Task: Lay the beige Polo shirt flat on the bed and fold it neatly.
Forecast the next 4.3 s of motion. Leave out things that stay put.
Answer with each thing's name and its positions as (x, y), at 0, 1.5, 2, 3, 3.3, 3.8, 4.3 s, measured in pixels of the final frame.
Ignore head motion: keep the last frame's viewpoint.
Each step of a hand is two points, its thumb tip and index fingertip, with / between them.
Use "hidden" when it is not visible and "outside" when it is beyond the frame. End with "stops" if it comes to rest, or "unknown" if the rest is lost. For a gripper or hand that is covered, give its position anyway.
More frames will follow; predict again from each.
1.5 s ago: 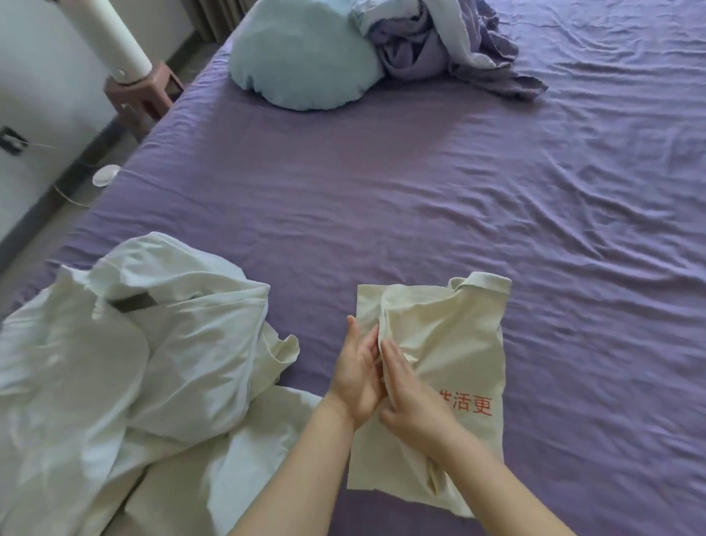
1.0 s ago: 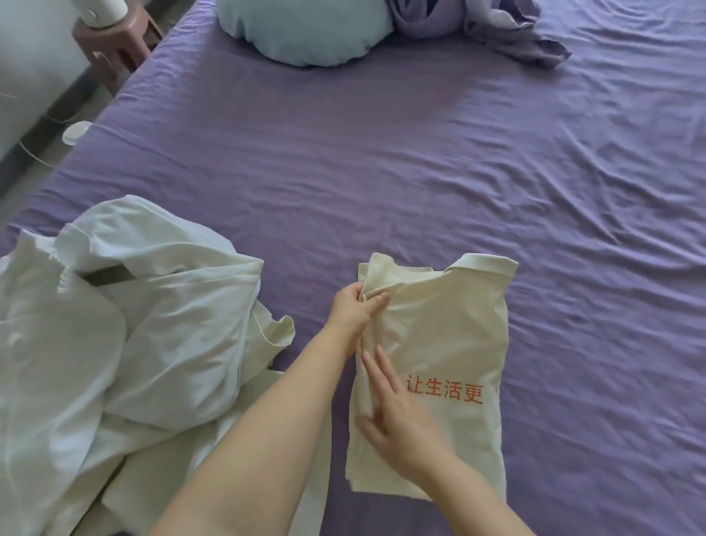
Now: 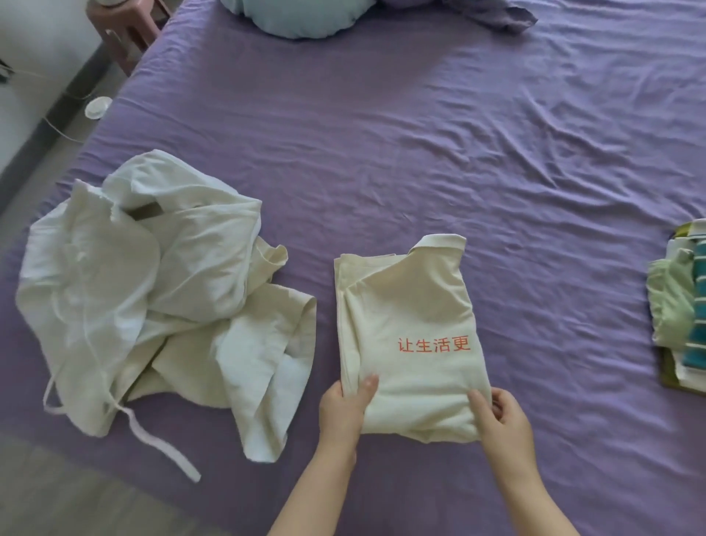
beige polo shirt with red lettering: (410, 345) (417, 404) (420, 410) outside outside outside outside
left hand: (377, 376)/(372, 380) (404, 408)/(389, 371) (376, 383)/(334, 394) outside outside/(705, 263) outside outside
right hand: (469, 392)/(468, 395) (444, 368)/(455, 341) (459, 381)/(469, 399) outside outside outside outside

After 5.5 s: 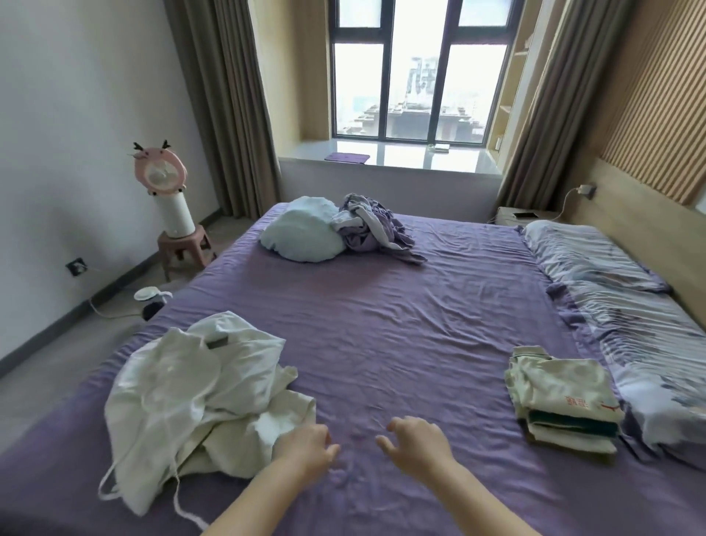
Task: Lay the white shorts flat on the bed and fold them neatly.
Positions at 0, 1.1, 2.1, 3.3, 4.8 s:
white drawstring shorts: (160, 409) (160, 409) (184, 396) (206, 358) (293, 391)
left hand: (337, 440)/(329, 438) (176, 453)/(176, 460) (159, 337)/(158, 332) (205, 316)/(210, 317) (279, 238)/(266, 252)
right hand: (378, 433)/(391, 428) (242, 418)/(254, 414) (187, 351)/(187, 338) (234, 281)/(219, 276) (414, 303)/(412, 316)

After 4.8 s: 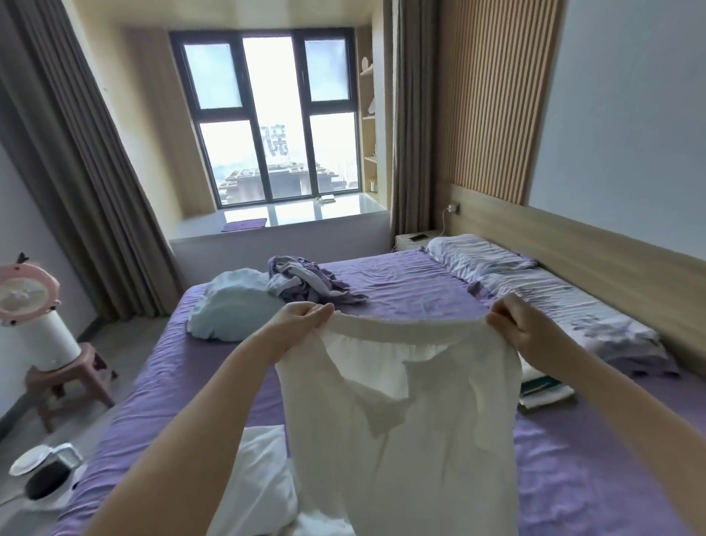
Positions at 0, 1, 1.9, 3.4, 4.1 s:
white drawstring shorts: (403, 442) (563, 404) (498, 443) (457, 422) (454, 404)
left hand: (335, 305)/(323, 322) (432, 321)/(419, 331) (420, 421)/(431, 428) (440, 422)/(441, 412) (447, 391)/(438, 396)
right hand: (485, 317)/(491, 326) (579, 341)/(579, 335) (514, 400)/(498, 398) (450, 407)/(443, 397) (448, 397)/(448, 388)

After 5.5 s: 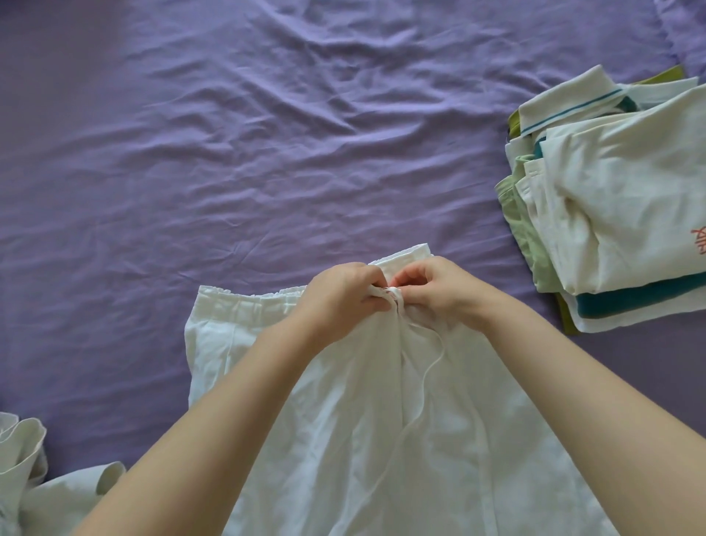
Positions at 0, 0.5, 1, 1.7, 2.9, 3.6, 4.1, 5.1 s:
white drawstring shorts: (375, 442) (374, 443) (373, 441) (376, 444) (354, 423) (360, 408) (363, 398) (354, 386)
left hand: (389, 297)/(381, 285) (384, 298)/(384, 288) (389, 297)/(378, 291) (380, 305)/(372, 306) (359, 290)/(360, 289) (373, 281)/(374, 269) (368, 285)/(361, 282) (361, 311)/(351, 303)
right hand: (386, 294)/(383, 297) (390, 297)/(399, 291) (407, 301)/(407, 300) (395, 299)/(389, 293) (375, 275)/(369, 270) (373, 272)/(373, 273) (379, 276)/(366, 271) (383, 279)/(371, 273)

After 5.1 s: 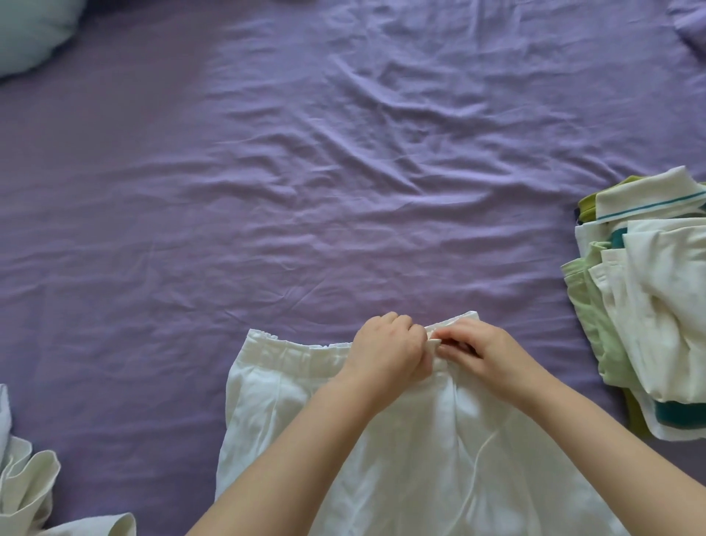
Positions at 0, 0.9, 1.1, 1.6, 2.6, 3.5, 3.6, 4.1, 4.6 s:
white drawstring shorts: (403, 464) (404, 472) (412, 481) (409, 501) (414, 499) outside outside outside outside
left hand: (411, 377)/(405, 369) (418, 333)/(399, 324) (431, 347)/(375, 335) (324, 355)/(300, 339) outside outside outside outside outside
right hand: (439, 346)/(426, 338) (434, 335)/(418, 307) (411, 335)/(415, 317) (420, 317)/(433, 327) outside outside outside outside (299, 511)/(304, 493)

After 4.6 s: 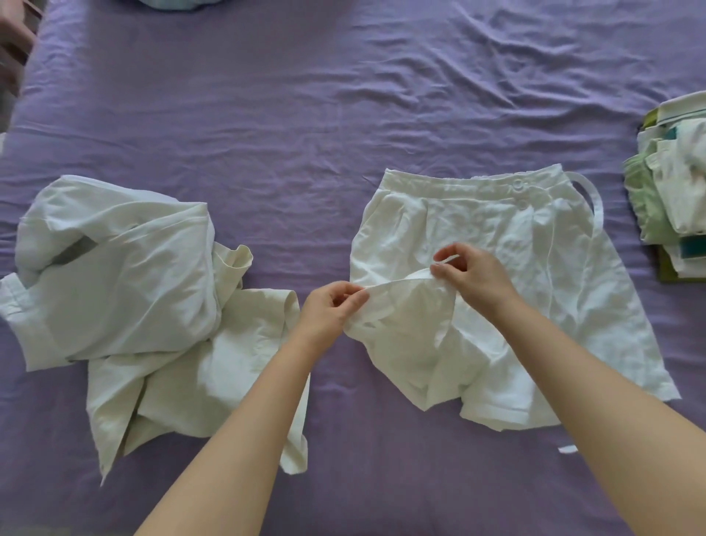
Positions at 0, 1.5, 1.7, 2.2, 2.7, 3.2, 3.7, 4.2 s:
white drawstring shorts: (502, 296) (500, 287) (501, 288) (504, 291) (479, 297) (479, 302) (480, 297) (488, 299)
left hand: (366, 291)/(369, 293) (438, 343)/(408, 321) (420, 343)/(411, 324) (361, 337)/(360, 337) (291, 352)/(309, 350) (393, 352)/(416, 332) (496, 393)/(500, 382) (539, 379)/(557, 348)
right hand: (433, 266)/(434, 261) (446, 315)/(447, 309) (453, 320)/(452, 314) (453, 324)/(454, 301) (432, 433)/(414, 403) (481, 423)/(458, 394) (610, 393)/(606, 370) (700, 358)/(692, 354)

